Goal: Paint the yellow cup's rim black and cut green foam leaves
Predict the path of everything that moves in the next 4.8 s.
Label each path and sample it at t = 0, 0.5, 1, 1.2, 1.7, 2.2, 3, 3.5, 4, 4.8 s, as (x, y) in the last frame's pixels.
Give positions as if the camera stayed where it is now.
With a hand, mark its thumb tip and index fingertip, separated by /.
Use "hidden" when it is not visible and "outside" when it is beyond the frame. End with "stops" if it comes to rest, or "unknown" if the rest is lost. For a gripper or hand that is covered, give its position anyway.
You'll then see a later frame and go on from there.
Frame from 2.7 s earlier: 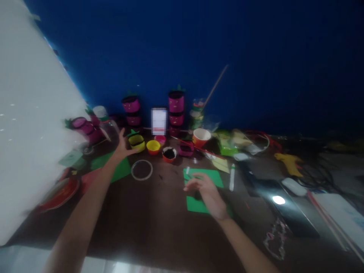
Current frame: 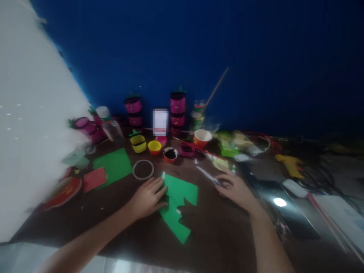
black-handled scissors: (214, 179) (215, 179) (209, 197) (195, 206) (206, 184) (204, 181) (211, 186) stops
large green foam sheet with cutouts: (177, 202) (169, 202) (118, 180) (117, 176) (113, 166) stops
pale yellow paper template: (220, 163) (217, 163) (194, 176) (182, 180) (182, 185) (182, 185) (182, 185) (182, 185) (182, 185) (188, 180)
black and silver pen: hidden hidden (216, 169) (216, 169) (216, 169) (216, 169) (209, 167) (197, 176) (189, 182) (195, 182)
small white pen cap: (163, 175) (165, 184) (140, 185) stops
left hand: (165, 204)/(167, 188) (157, 195)/(165, 189) (105, 170)/(110, 166) unknown
right hand: (214, 184)/(214, 182) (215, 182)/(214, 166) (213, 202)/(200, 180) (201, 213)/(186, 187) (207, 188)/(200, 176) (206, 181)/(205, 182) (220, 174)/(216, 171) (200, 179)/(197, 183) (191, 186)/(195, 183) (195, 184)/(192, 181)

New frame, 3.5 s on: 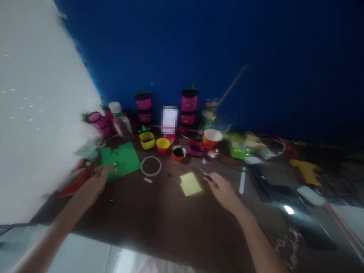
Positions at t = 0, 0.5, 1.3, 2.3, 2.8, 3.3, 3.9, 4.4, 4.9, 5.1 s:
pale yellow paper template: (190, 184) (190, 184) (196, 180) (197, 185) (193, 188) stops
small green foam piece: hidden hidden (173, 189) (188, 179) (185, 179) stops
black and silver pen: (207, 176) (198, 181) (204, 181) (225, 192) (206, 177) stops
right hand: (209, 179)/(206, 183) (199, 185)/(203, 183) (203, 183)/(200, 180) (204, 179)/(205, 184) (189, 169)/(189, 173) (189, 173)/(197, 184) stops

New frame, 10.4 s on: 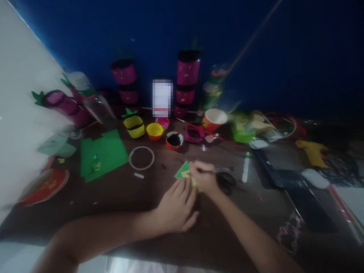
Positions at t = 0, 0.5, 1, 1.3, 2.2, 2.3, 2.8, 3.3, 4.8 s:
black and silver pen: (212, 170) (211, 170) (211, 169) (213, 169) (212, 169) (212, 169) (214, 168) (221, 177) (210, 170)

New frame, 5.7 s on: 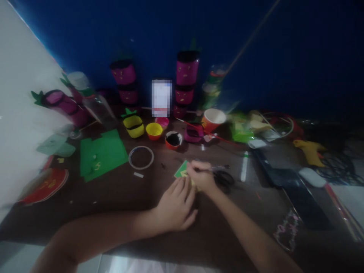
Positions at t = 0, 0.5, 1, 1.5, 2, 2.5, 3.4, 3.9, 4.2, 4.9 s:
pale yellow paper template: (191, 181) (191, 181) (191, 181) (191, 181) (191, 181) (191, 181) (186, 171) (190, 172) (182, 164) (186, 171)
small green foam piece: (181, 170) (181, 170) (181, 170) (181, 170) (181, 170) (181, 170) (196, 179) (194, 184) (187, 175) (176, 161)
black and silver pen: (208, 169) (208, 170) (208, 170) (209, 170) (207, 168) (208, 169) (218, 170) (215, 172) (209, 162) (202, 155)
left hand: (197, 212)/(195, 186) (197, 212)/(195, 187) (197, 213)/(195, 186) (197, 212)/(195, 186) (198, 213)/(195, 186) (197, 213)/(195, 186) (180, 186)/(185, 179) (189, 192)/(189, 180) (188, 191)/(185, 173) (190, 194)/(189, 176)
right hand: (188, 163)/(196, 175) (187, 162)/(195, 175) (186, 162)/(195, 175) (186, 163)/(195, 175) (186, 163)/(194, 176) (186, 163)/(195, 176) (199, 153)/(195, 154) (198, 151)/(190, 154) (202, 146)/(189, 148) (181, 151)/(190, 163)

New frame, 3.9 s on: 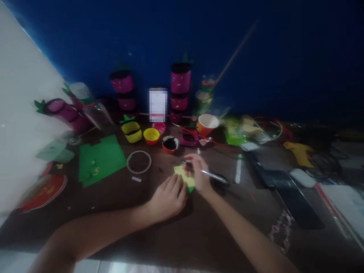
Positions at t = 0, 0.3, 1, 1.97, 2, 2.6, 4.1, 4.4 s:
pale yellow paper template: (184, 175) (178, 168) (181, 174) stops
small green foam piece: (188, 186) (181, 178) (171, 164) stops
black and silver pen: (208, 174) (202, 165) (196, 158) stops
left hand: (184, 194)/(185, 183) (184, 193)/(181, 176) (185, 196)/(185, 179) stops
right hand: (192, 155)/(185, 158) (195, 149)/(184, 152) (176, 155)/(185, 166) stops

